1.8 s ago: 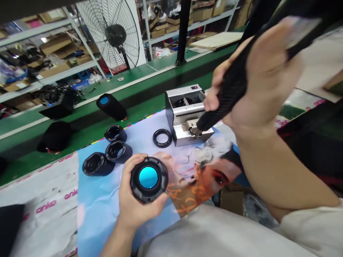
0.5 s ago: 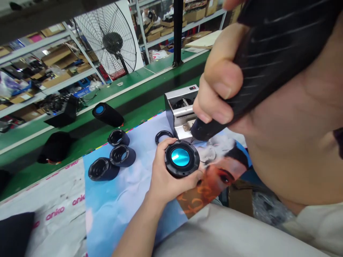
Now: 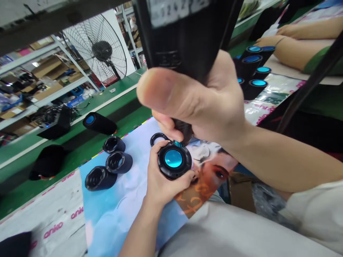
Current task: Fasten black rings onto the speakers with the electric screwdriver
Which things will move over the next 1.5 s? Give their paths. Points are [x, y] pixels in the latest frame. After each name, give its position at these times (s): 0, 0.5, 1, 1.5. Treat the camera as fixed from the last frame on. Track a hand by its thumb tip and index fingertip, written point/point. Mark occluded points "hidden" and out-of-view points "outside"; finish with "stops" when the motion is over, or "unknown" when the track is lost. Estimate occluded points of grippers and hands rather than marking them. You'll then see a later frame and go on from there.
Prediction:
black electric screwdriver: hidden [220, 63] [224, 70] hidden
left hand: [193, 169]/[169, 144] [199, 181]/[167, 144] [199, 180]/[165, 143] [201, 176]/[166, 137]

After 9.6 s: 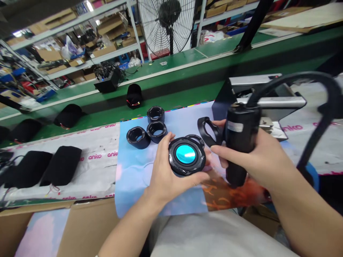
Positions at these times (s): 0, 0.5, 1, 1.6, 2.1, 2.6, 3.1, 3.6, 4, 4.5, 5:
black electric screwdriver: [240, 143] [226, 150] [229, 158] [233, 162] [226, 157] [228, 159] [233, 153] [218, 146] [214, 145] [224, 148] hidden
black speaker with blue end: [186, 155] [185, 153] [187, 161] [187, 168] [185, 160] [184, 154] [181, 152] [184, 150] [183, 149] [184, 151] [228, 156]
black plastic ring: [208, 131] [201, 137] [205, 146] [208, 154] [204, 146] [203, 150] [201, 143] [186, 148] [185, 148] [187, 150] [210, 160]
left hand: [210, 179]/[170, 133] [204, 176]/[167, 132] [192, 193]/[171, 139] [194, 209]/[176, 142] [184, 176]/[176, 139] [170, 157]/[172, 133] [199, 182]/[180, 133] [202, 179]/[179, 132] [204, 181]/[178, 131] [205, 181]/[179, 133] [251, 183]/[225, 136]
right hand: [206, 143]/[213, 126] [199, 150]/[208, 133] [201, 157]/[206, 138] [202, 162]/[208, 144] [200, 158]/[206, 141] [198, 160]/[208, 141] [197, 157]/[206, 132] [195, 163]/[195, 135] [192, 161]/[200, 143] [204, 155]/[209, 139] unknown

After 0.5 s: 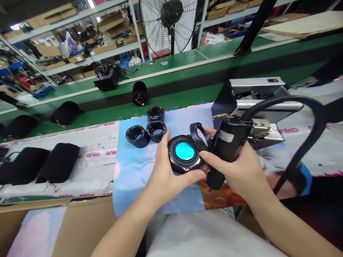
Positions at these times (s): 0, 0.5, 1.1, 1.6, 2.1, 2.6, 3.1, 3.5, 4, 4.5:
black electric screwdriver: [225, 150] [228, 158] [231, 162] [225, 157] [226, 159] [232, 153] [218, 145] [213, 145] [223, 148] hidden
black speaker with blue end: [185, 153] [186, 160] [186, 167] [184, 159] [183, 153] [181, 151] [184, 149] [183, 148] [184, 150] [227, 156]
black plastic ring: [200, 138] [203, 146] [207, 154] [203, 147] [201, 150] [200, 143] [185, 148] [184, 147] [185, 150] [208, 160]
left hand: [203, 175]/[166, 131] [191, 192]/[171, 138] [192, 207]/[176, 141] [183, 175]/[176, 138] [169, 155]/[172, 133] [198, 181]/[180, 132] [201, 178]/[179, 132] [203, 180]/[179, 130] [204, 180]/[179, 133] [249, 183]/[225, 137]
right hand: [199, 150]/[207, 133] [200, 156]/[206, 138] [201, 162]/[207, 144] [200, 158]/[206, 141] [198, 160]/[207, 141] [196, 156]/[206, 132] [194, 162]/[195, 135] [192, 161]/[199, 143] [203, 155]/[208, 139] unknown

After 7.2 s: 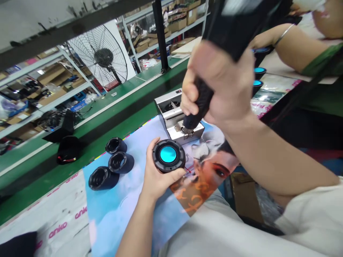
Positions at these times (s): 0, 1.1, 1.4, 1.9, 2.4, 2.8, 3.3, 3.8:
black electric screwdriver: [222, 46] [201, 58] [203, 54] [171, 71] [152, 81] [206, 63] [213, 59] [156, 61]
black speaker with blue end: [168, 156] [168, 153] [168, 153] [168, 154] [170, 155] [171, 157] [171, 158] [176, 155]
left hand: [187, 170]/[158, 140] [186, 166]/[163, 143] [186, 167]/[163, 143] [186, 167]/[163, 145] [186, 169]/[165, 146] [187, 170]/[161, 143] [188, 175]/[161, 143] [189, 177]/[164, 145]

